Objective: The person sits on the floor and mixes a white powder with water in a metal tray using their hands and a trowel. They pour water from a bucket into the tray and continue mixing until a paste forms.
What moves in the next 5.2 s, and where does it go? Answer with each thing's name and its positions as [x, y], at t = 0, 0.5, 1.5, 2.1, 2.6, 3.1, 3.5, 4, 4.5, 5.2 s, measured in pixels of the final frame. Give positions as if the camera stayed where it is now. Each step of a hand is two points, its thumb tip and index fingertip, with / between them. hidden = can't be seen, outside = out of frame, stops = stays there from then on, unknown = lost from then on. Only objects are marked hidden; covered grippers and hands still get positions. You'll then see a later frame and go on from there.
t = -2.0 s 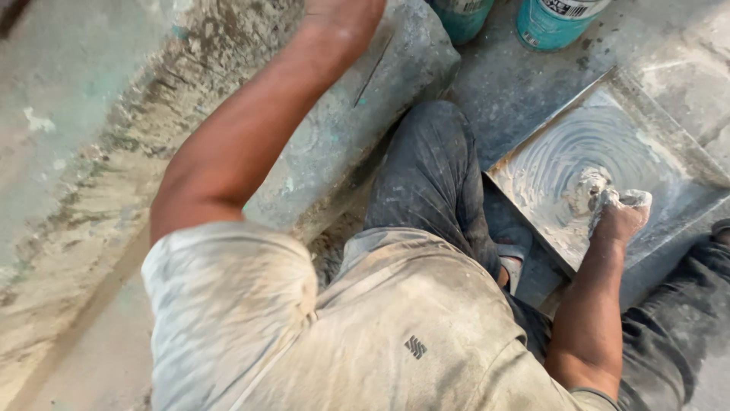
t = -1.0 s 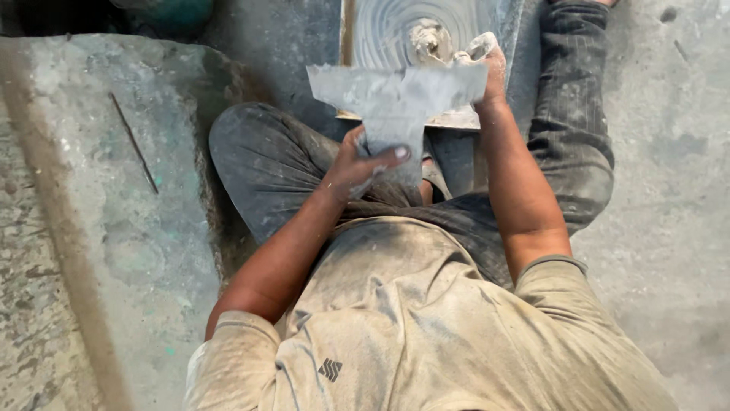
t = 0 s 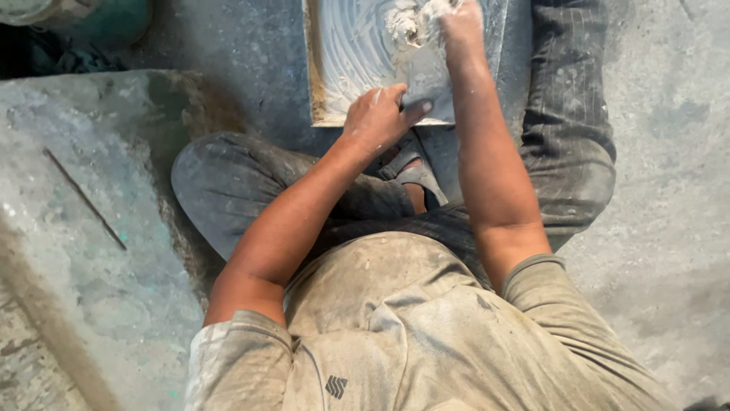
T-shaped metal scraper trowel: [424, 75] [420, 62] [426, 58] [430, 49] [417, 44] [432, 47] [422, 38] [429, 50] [432, 53] [413, 24]
left hand: [429, 107]/[406, 103] [422, 76]/[405, 62] [411, 68]/[405, 56] [426, 60]/[411, 43] [411, 53]/[397, 40] [410, 58]/[411, 49] [394, 55]/[395, 50] [417, 59]/[408, 54] [412, 61]/[411, 56] [422, 22]/[399, 17]

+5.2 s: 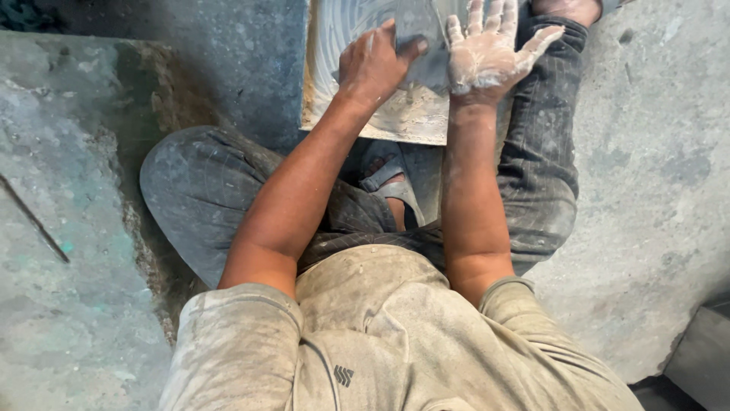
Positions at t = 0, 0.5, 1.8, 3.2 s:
T-shaped metal scraper trowel: [416, 40] [409, 27] [421, 35] [435, 67]
left hand: [427, 41]/[402, 28] [411, 20]/[385, 9] [404, 48]/[405, 32] [427, 72]/[423, 61]
right hand: [563, 40]/outside [584, 57]/[518, 10] [588, 74]/outside [587, 74]/[517, 12]

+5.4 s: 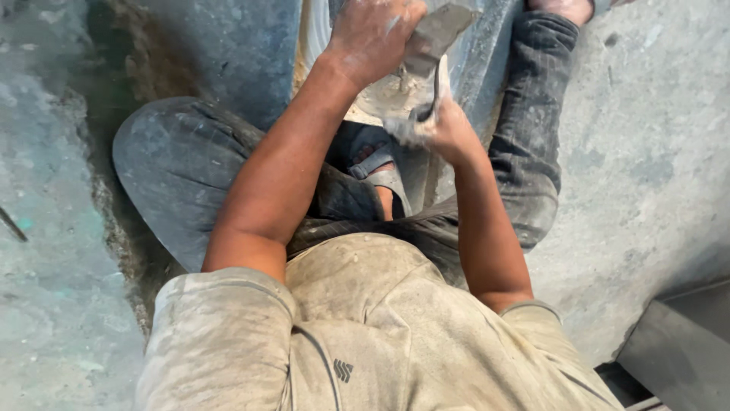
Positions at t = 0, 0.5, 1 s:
left hand: [427, 37]/[422, 12] [418, 33]/[413, 18] [402, 25]/[404, 23]
right hand: [394, 139]/[434, 67] [437, 122]/[447, 64] [449, 109]/[446, 80]

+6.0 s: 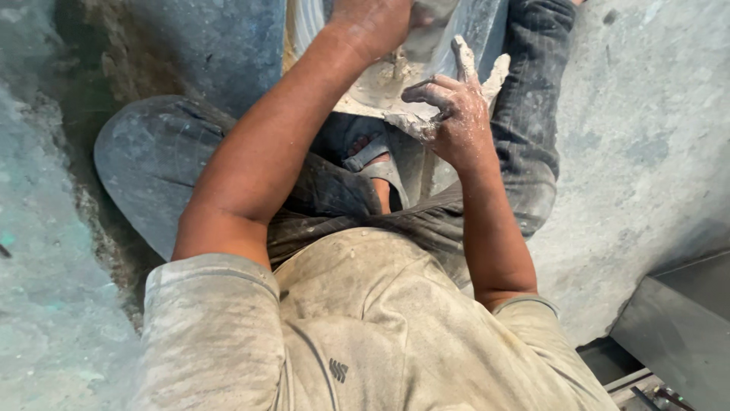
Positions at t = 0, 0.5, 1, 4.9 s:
right hand: [404, 120]/[412, 103] [420, 139]/[414, 118] [438, 118]/[437, 98] [447, 51]/[532, 0]

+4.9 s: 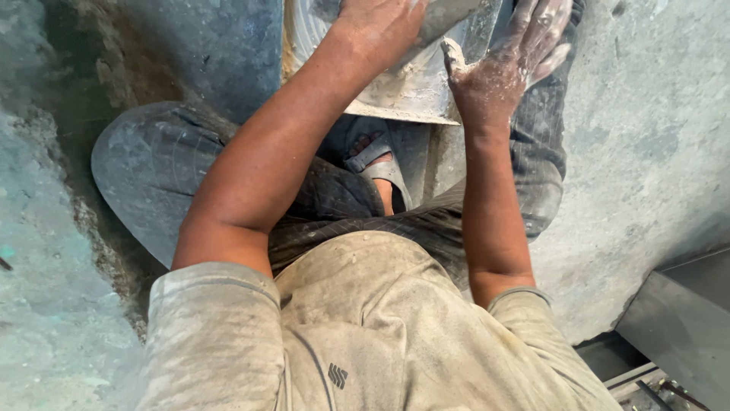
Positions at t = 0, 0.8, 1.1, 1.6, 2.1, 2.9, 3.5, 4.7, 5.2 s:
T-shaped metal scraper trowel: [437, 21] [440, 50] [428, 77] [444, 72] [433, 54] [453, 26] [474, 65] [495, 60] [500, 108]
left hand: [419, 32]/[413, 14] [416, 46]/[410, 32] [420, 51]/[413, 38] [430, 53]/[423, 39] [417, 52]/[413, 41] [430, 35]/[422, 29] [451, 40]/[447, 37] [452, 44]/[467, 36] [459, 89]/[477, 78]
right hand: [449, 48]/outside [470, 27]/outside [482, 24]/outside [502, 36]/outside [478, 31]/outside [511, 2]/outside [518, 43]/[553, 2] [511, 93]/[425, 96] [520, 125]/[469, 66]

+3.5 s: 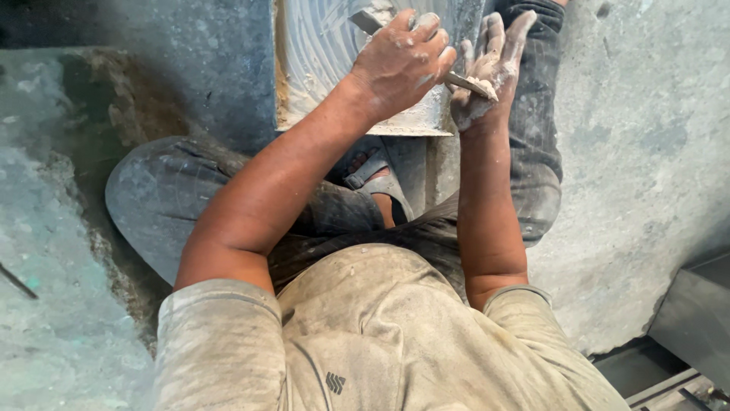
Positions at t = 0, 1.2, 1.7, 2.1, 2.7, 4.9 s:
T-shaped metal scraper trowel: [454, 79] [468, 73] [477, 118] [440, 83] [442, 101] outside
left hand: [434, 57]/[430, 55] [433, 61]/[445, 53] [443, 102]/[458, 91] [418, 67]/[422, 54] [419, 81]/[426, 75] outside
right hand: [499, 54]/[531, 12] [496, 102]/[415, 111] [508, 131]/[453, 80] [466, 157]/[493, 134] [459, 117]/[443, 109] outside

